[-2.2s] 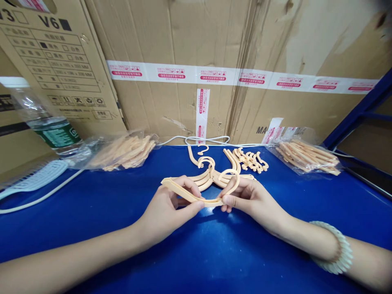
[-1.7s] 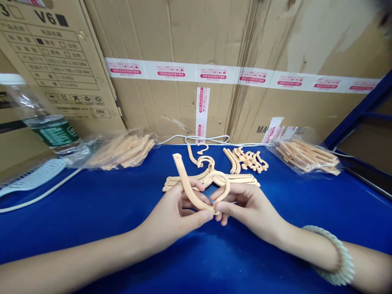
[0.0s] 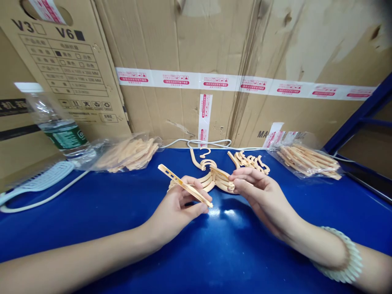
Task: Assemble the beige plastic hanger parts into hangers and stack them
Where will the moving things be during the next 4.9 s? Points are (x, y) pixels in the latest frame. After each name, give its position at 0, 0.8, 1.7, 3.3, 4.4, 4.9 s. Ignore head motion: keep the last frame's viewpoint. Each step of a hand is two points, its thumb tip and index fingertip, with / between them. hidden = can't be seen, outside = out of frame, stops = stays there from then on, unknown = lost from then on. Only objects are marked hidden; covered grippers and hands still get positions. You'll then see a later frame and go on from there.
beige hanger arm: (186, 186) (187, 189) (188, 185) (200, 199) hidden hidden
beige hanger hook: hidden hidden (207, 176) (211, 169) (211, 169) (208, 166)
beige hanger arm: (223, 175) (231, 181) (243, 183) (241, 200) (239, 198) (233, 194)
left hand: (212, 206)/(203, 194) (214, 209)/(206, 196) (214, 205)/(208, 199) (193, 200)/(192, 208) (201, 229)/(219, 194) (192, 222)/(212, 191)
right hand: (233, 180)/(235, 175) (219, 204)/(217, 196) (222, 209)/(226, 199) unknown

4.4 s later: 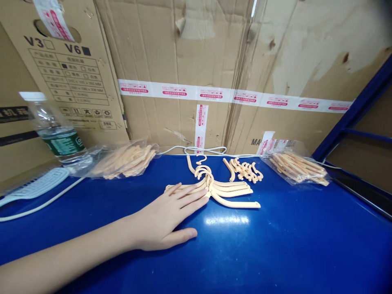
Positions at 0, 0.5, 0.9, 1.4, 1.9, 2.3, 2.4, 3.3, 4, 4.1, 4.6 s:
beige hanger arm: hidden hidden hidden (194, 198) (183, 200) stops
beige hanger arm: (233, 204) (228, 200) (227, 200) (224, 196) stops
beige hanger arm: (190, 166) (190, 166) (190, 166) (190, 166) (190, 166) (187, 171) (184, 170) (190, 170) (190, 176) (186, 178) (181, 182)
beige hanger hook: (202, 159) (202, 159) (202, 159) (202, 159) (202, 159) (199, 159) (200, 159) (213, 159) (218, 160) (220, 161) (224, 163)
left hand: (196, 235)/(214, 200) (188, 228)/(207, 197) (187, 223)/(205, 202) (186, 207)/(193, 200) (181, 169)/(191, 167) (187, 171)/(190, 166) (185, 169)/(188, 164) (186, 170)/(194, 174) (196, 187)/(195, 185) (194, 187)/(193, 184) (191, 185)/(187, 185)

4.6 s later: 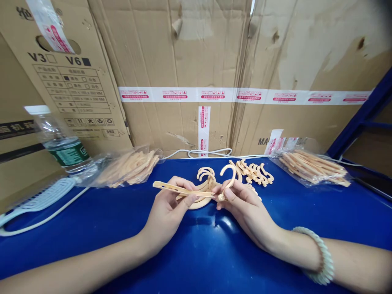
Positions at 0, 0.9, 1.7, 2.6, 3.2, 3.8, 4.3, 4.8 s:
beige hanger arm: (185, 191) (191, 199) (191, 190) (184, 187) (182, 187) (184, 191) (183, 198) (186, 198)
beige hanger hook: (232, 171) (228, 179) (227, 187) (211, 175) (202, 173) (196, 186) (198, 189) (201, 191)
beige hanger arm: (238, 171) (238, 171) (238, 171) (236, 170) (233, 163) (224, 171) (224, 176) (227, 187)
left hand: (196, 193)/(192, 194) (203, 204)/(203, 206) (213, 211)/(207, 198) (211, 206)/(205, 201) (211, 201)/(206, 199) (214, 210)/(206, 205) (212, 214)/(208, 209) (212, 219)/(208, 212)
right hand: (223, 189)/(219, 193) (220, 193)/(225, 201) (213, 206)/(218, 210) (244, 180)/(234, 183) (243, 163)/(238, 160) (222, 198)/(225, 186) (220, 201)/(216, 198) (216, 210)/(213, 207)

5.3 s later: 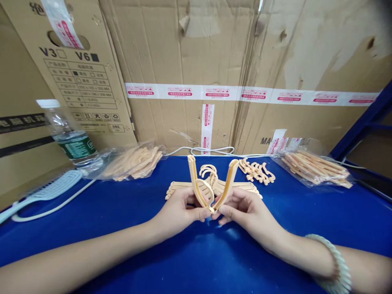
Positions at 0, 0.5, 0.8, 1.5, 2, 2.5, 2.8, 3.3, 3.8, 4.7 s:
beige hanger arm: hidden hidden hidden (191, 201) (191, 201) (191, 201) (191, 201) (202, 198) (199, 197) hidden
beige hanger arm: (236, 200) (236, 200) (236, 200) (236, 200) (236, 200) (236, 200) (236, 200) (232, 199) (224, 195) hidden
beige hanger arm: (195, 186) (197, 188) (197, 188) (179, 172) (190, 178) (195, 215) (194, 208) (199, 205) (198, 204) (208, 176)
beige hanger hook: (207, 187) (209, 186) (209, 185) (199, 160) (220, 156) (215, 183) (217, 181) (218, 180) (216, 179) (216, 160)
beige hanger arm: (228, 186) (226, 188) (226, 188) (236, 191) (241, 183) (237, 211) (236, 207) (232, 207) (225, 204) (224, 174)
stack of beige hangers: (213, 185) (213, 185) (213, 185) (213, 185) (213, 185) (213, 185) (213, 185) (214, 184) (213, 182) (214, 165)
left hand: (215, 215)/(211, 206) (214, 216)/(208, 207) (214, 216)/(208, 207) (203, 186)/(197, 185) (183, 177)/(180, 173) (177, 211)/(177, 217) (179, 204)/(176, 210) (198, 212)/(196, 203) (202, 209)/(198, 182) (210, 179)/(205, 165)
right hand: (216, 208)/(220, 208) (215, 214)/(218, 210) (214, 215)/(218, 211) (235, 198)/(237, 193) (252, 183)/(257, 183) (254, 207)/(254, 206) (250, 207)/(250, 203) (228, 213)/(231, 195) (214, 217)/(218, 179) (221, 178)/(222, 163)

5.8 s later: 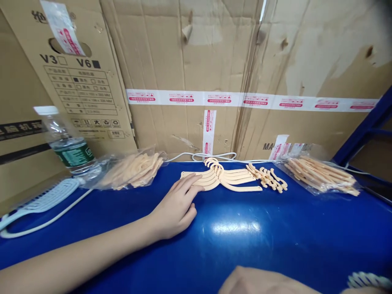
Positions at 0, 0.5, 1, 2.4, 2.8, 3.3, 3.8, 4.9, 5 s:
beige hanger hook: (219, 169) (219, 169) (219, 169) (219, 169) (219, 169) (219, 169) (219, 169) (218, 161) (217, 158)
curved beige hanger attachment: hidden hidden hidden hidden hidden hidden hidden (267, 169) (267, 161)
left hand: (190, 205)/(206, 191) (188, 205)/(206, 192) (192, 204)/(206, 191) (197, 205)/(204, 200) (197, 205)/(205, 202) (195, 200)/(203, 185) (198, 197)/(202, 186) (196, 193)/(207, 188) (196, 192)/(207, 188)

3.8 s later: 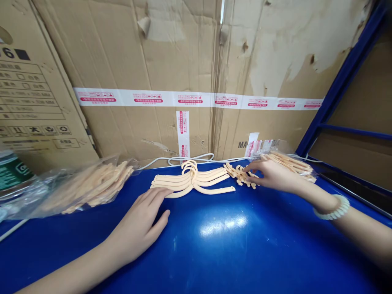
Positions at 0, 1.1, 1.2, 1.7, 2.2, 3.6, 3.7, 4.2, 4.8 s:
beige hanger arm: (175, 195) (173, 201) (173, 200) (168, 199) stops
beige hanger hook: (192, 169) (189, 165) (188, 163) (184, 165) (184, 167) (185, 171) (184, 169) (179, 159) (179, 157)
beige hanger arm: (214, 192) (210, 199) (209, 197) (207, 190) (206, 193) (207, 197) (208, 196) (207, 192) (208, 191)
curved beige hanger attachment: hidden (241, 168) (240, 160) (254, 168) (235, 173) (235, 175) (235, 174) (241, 168) (244, 165)
left hand: (169, 209)/(175, 194) (166, 205)/(180, 197) (166, 204)/(179, 197) (163, 203)/(172, 201) (163, 202)/(172, 201) (162, 202)/(172, 203) (162, 203)/(172, 203) (163, 202)/(175, 200) (165, 203)/(175, 198)
right hand: (246, 176)/(242, 175) (244, 171)/(249, 174) (245, 167)/(251, 169) (235, 174)/(238, 173) (229, 185)/(229, 187) (227, 189)/(232, 190) (227, 188)/(232, 189) (229, 184)/(236, 187) (230, 183)/(233, 181)

